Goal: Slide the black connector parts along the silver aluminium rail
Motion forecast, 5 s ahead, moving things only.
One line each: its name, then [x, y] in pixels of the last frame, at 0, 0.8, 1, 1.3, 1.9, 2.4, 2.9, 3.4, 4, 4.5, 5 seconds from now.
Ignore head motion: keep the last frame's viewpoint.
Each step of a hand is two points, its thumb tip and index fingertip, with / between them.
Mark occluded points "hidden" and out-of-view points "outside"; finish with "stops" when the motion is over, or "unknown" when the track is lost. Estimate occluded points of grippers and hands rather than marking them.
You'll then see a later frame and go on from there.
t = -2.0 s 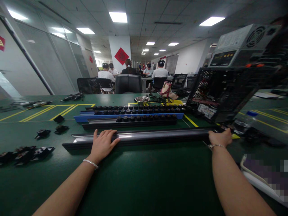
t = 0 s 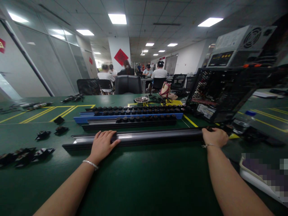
small black connector part: hidden [203, 129] [201, 129] [199, 128] [196, 129] [192, 129] [190, 129] [188, 129] [186, 129] [184, 129] [182, 130]

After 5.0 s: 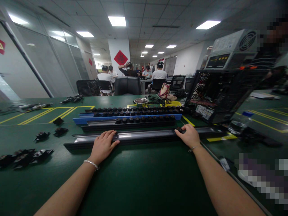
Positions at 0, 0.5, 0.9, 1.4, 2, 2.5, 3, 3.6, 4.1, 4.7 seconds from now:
small black connector part: [181, 130] [179, 130] [178, 130] [175, 130] [173, 130] [171, 130] [170, 130] [167, 131] [164, 131] [161, 131]
right hand: [176, 130]/[183, 132] [174, 129]/[181, 132] [173, 130]/[180, 133] [171, 130]/[178, 133] [168, 131]/[176, 133] [167, 131]/[175, 133] [166, 131]/[173, 133] [164, 131]/[171, 133] [162, 132]/[168, 133] [160, 132]/[165, 133]

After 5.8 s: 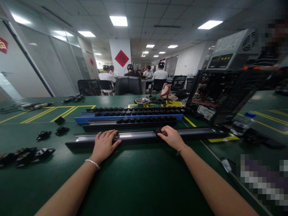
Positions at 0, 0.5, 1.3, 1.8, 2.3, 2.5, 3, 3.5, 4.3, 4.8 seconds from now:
small black connector part: [158, 132] [156, 132] [153, 133] [151, 133] [149, 134] [148, 133] [146, 134] [144, 134] [142, 134] [141, 134]
left hand: [120, 140]/[117, 131] [120, 140]/[118, 131] [120, 140]/[118, 132] [120, 140]/[118, 131] [120, 140]/[118, 132] [120, 140]/[118, 132] [120, 140]/[117, 131] [120, 139]/[117, 131] [122, 141]/[120, 132] [130, 149]/[132, 135]
right hand: [159, 134]/[162, 135] [159, 134]/[158, 134] [157, 135]/[156, 134] [155, 138]/[153, 134] [154, 141]/[151, 133] [153, 141]/[150, 133] [151, 142]/[148, 133] [149, 143]/[147, 133] [148, 144]/[146, 133] [147, 143]/[144, 133]

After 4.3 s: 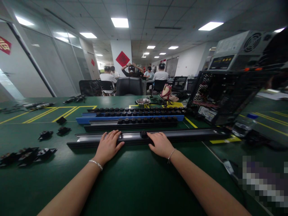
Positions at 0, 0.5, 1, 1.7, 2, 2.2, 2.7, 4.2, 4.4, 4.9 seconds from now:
small black connector part: [144, 134] [143, 135] [141, 134] [139, 134] [137, 134] [136, 134] [134, 134] [128, 134] [126, 134] [122, 134]
left hand: [123, 142]/[121, 132] [131, 149]/[133, 136] [133, 152]/[136, 138] [136, 151]/[138, 137] [136, 151]/[138, 136] [136, 151]/[138, 136] [136, 150]/[139, 136] [133, 145]/[133, 135] [131, 143]/[131, 134] [127, 140]/[127, 135]
right hand: [149, 144]/[147, 134] [148, 144]/[146, 134] [148, 144]/[144, 134] [146, 145]/[142, 133] [145, 145]/[141, 133] [144, 145]/[140, 134] [144, 146]/[139, 136] [144, 146]/[142, 138] stops

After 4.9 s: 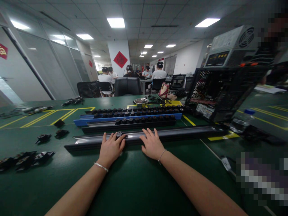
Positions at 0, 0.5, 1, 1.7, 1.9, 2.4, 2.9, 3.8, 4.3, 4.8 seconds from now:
small black connector part: [119, 134] [115, 135] [113, 136] [112, 135] [111, 135] [111, 136] [110, 137] [103, 137] [100, 137] [96, 137]
left hand: [124, 141]/[125, 135] [119, 140]/[121, 135] [117, 139]/[119, 136] [116, 139]/[117, 136] [115, 139]/[116, 136] [116, 137]/[117, 133] [114, 136]/[110, 131] [107, 136]/[105, 132] [104, 136]/[102, 133] [101, 136]/[99, 133]

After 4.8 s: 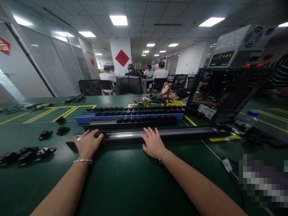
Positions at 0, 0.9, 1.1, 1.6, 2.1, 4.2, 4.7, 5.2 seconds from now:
small black connector part: [97, 134] [92, 135] [90, 135] [86, 135] [80, 136] [49, 145] [48, 146] [44, 158]
left hand: [102, 133]/[100, 131] [96, 133]/[93, 132] [94, 133]/[92, 132] [91, 134]/[89, 132] [85, 134]/[83, 132] [60, 144]/[48, 144] [56, 145]/[49, 146] [65, 136]/[55, 131]

